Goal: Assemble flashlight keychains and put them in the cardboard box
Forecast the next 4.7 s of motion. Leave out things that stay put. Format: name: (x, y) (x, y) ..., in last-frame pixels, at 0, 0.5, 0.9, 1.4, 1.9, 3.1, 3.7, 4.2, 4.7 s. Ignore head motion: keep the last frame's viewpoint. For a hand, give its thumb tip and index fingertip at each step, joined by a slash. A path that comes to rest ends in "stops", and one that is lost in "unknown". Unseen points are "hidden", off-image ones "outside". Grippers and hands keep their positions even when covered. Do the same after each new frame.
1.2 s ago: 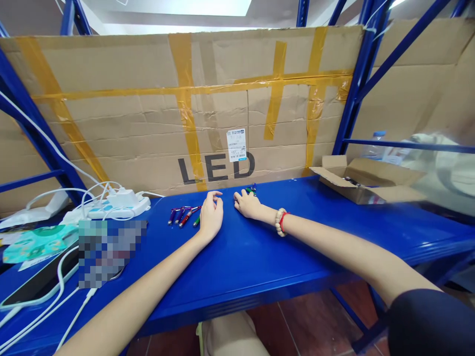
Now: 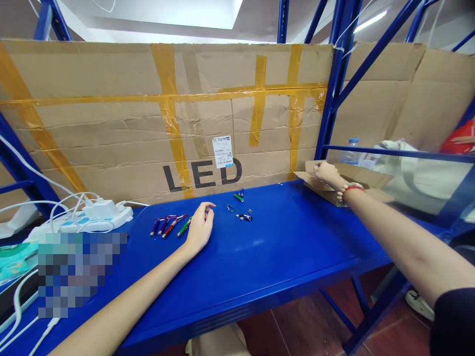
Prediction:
right hand: (315, 167)/(319, 170) (296, 171)/(303, 170) (228, 219)/(237, 208) (230, 214)/(235, 215) (230, 214)/(236, 218) (292, 171)/(299, 167) (228, 195)/(238, 191) (236, 199)/(237, 196) (311, 168)/(314, 169)

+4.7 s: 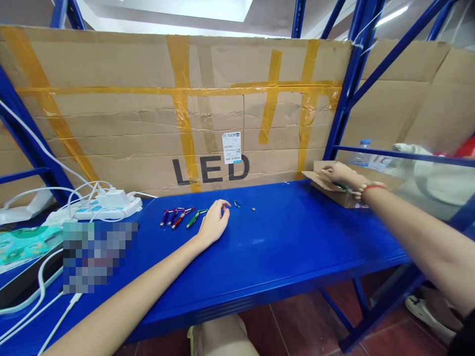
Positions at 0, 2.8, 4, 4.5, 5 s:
violet flashlight keychain: (171, 218) (171, 218) hidden hidden (227, 205)
red flashlight keychain: (178, 221) (178, 221) hidden (200, 212) hidden
left hand: (226, 209)/(230, 207) (233, 215)/(232, 209) (196, 212)/(198, 214) (189, 206)/(191, 200) (205, 209)/(209, 205)
right hand: (320, 167)/(322, 169) (331, 175)/(331, 175) (197, 209)/(202, 209) (197, 220)/(193, 212) (239, 209)/(226, 207)

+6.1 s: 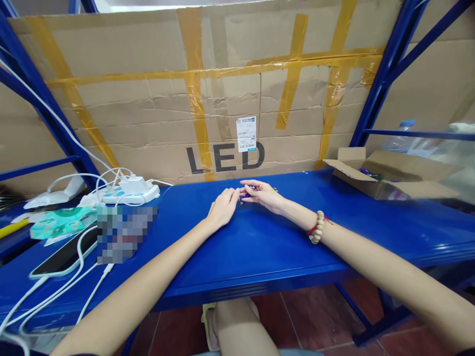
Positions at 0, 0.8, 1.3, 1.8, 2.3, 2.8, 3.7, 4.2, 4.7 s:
purple flashlight keychain: (243, 194) (239, 198) (241, 195) (242, 202) stops
left hand: (238, 189)/(238, 200) (240, 199)/(245, 188) (232, 195)/(236, 189) (238, 195)/(241, 198) (239, 199)/(240, 201) (228, 186)/(237, 197) stops
right hand: (244, 186)/(240, 182) (242, 188)/(241, 200) (240, 193)/(239, 201) (240, 204)/(240, 206) stops

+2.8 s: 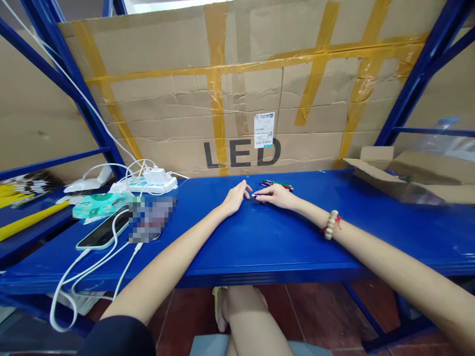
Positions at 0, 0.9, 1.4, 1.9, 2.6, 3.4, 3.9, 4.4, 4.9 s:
left hand: (245, 180)/(252, 192) (246, 181)/(252, 193) (247, 182)/(253, 194) (247, 182)/(253, 193) (247, 183)/(252, 194) (248, 183)/(253, 194) (248, 183)/(253, 194) (247, 183)/(250, 197) (252, 186)/(252, 196)

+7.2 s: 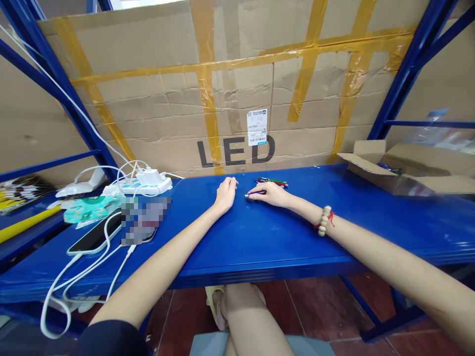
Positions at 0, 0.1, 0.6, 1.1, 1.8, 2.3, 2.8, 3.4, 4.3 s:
left hand: (233, 177)/(238, 185) (233, 177)/(238, 186) (234, 177)/(239, 186) (234, 178)/(239, 186) (234, 178)/(239, 186) (234, 178)/(239, 186) (234, 179)/(240, 186) (234, 178)/(240, 186) (247, 188)/(248, 189)

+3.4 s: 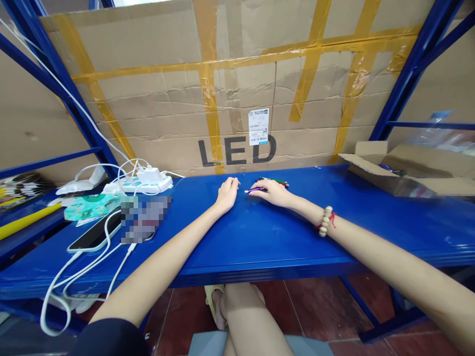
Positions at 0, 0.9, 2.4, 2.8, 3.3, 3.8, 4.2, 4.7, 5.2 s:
purple flashlight keychain: (256, 190) (253, 192) (222, 184) (212, 189) stops
violet flashlight keychain: (263, 181) (263, 181) (253, 196) (249, 196) (252, 192) (251, 191) (248, 189) (249, 192) (256, 186)
left hand: (235, 178)/(241, 186) (248, 188)/(249, 189) (226, 184)/(225, 183) (255, 203)/(245, 202) (250, 192)/(247, 193) (251, 190)/(247, 189) (246, 188)/(244, 191) (246, 192)/(245, 197) (242, 183)/(241, 186)
right hand: (249, 193)/(248, 194) (251, 196)/(243, 194) (257, 187)/(253, 189) (253, 197)/(249, 195) (248, 196)/(247, 197) (249, 195)/(244, 195) (249, 193)/(247, 198) (249, 192)/(252, 202) (250, 187)/(250, 188)

